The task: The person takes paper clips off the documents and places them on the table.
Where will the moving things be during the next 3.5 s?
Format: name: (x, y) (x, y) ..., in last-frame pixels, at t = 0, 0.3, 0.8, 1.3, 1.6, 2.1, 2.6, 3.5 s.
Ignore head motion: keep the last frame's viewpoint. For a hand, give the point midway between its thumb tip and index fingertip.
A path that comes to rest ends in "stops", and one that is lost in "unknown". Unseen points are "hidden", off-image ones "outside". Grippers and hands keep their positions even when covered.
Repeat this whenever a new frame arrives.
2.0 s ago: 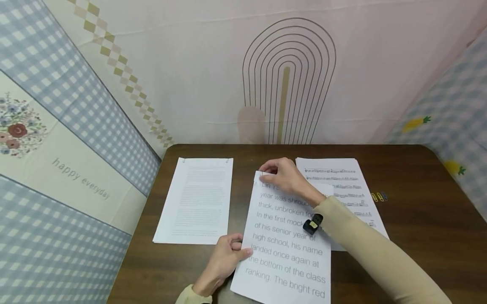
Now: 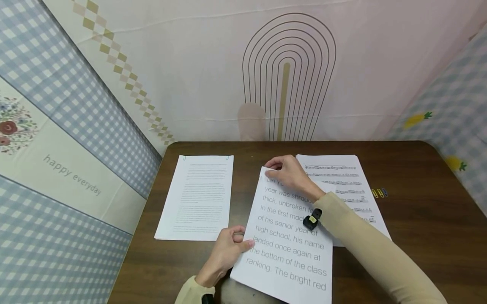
large-print text document: (288, 234) (288, 234) (276, 217) (265, 198) stops
blue paper clip: (267, 168) (268, 167) (297, 156) (345, 170) (369, 177) (394, 183) (388, 189) (390, 191)
left hand: (256, 241) (256, 241) (246, 228) (239, 210) (240, 208) (241, 205) stops
right hand: (267, 170) (270, 168) (298, 156) (346, 169) (370, 177) (396, 183) (392, 187) (394, 182)

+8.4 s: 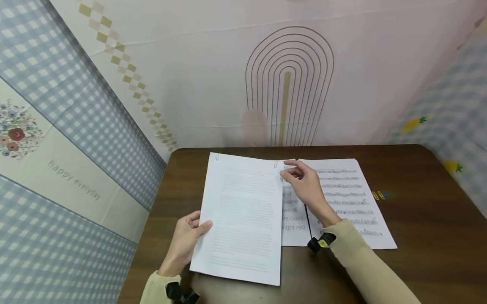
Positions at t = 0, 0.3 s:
small-print text document: (241, 216) (251, 221)
left hand: (214, 217) (224, 221)

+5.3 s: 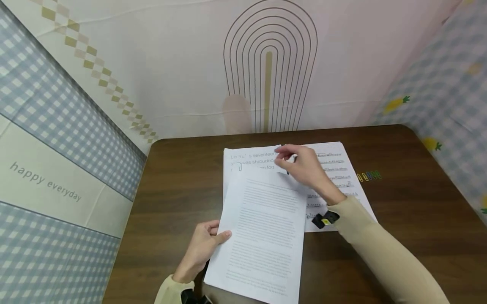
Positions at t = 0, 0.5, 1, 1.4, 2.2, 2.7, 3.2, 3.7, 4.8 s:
small-print text document: (263, 232) (261, 233) (259, 233) (259, 234) (259, 233) (260, 233) (259, 233) (259, 234) (232, 219)
green paper clip: (240, 167) (240, 167) (238, 169) (237, 170) (241, 168) (243, 168) (244, 167) (247, 164) (311, 165)
left hand: (233, 228) (233, 231) (231, 231) (231, 231) (232, 230) (233, 230) (233, 231) (232, 232) (204, 221)
right hand: (277, 158) (246, 168) (242, 170) (240, 169) (243, 168) (244, 168) (245, 168) (247, 164) (310, 165)

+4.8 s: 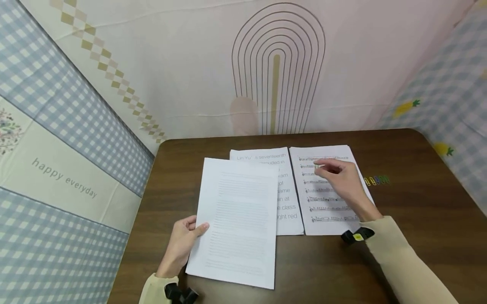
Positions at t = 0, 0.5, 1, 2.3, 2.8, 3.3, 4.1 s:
small-print text document: (237, 220) (219, 209) (205, 199) (192, 192) stops
green paper clip: (316, 166) (352, 174) (378, 176) (391, 176) stops
left hand: (209, 221) (194, 215) (182, 207) (169, 196) stops
right hand: (316, 167) (354, 173) (379, 175) (393, 174) stops

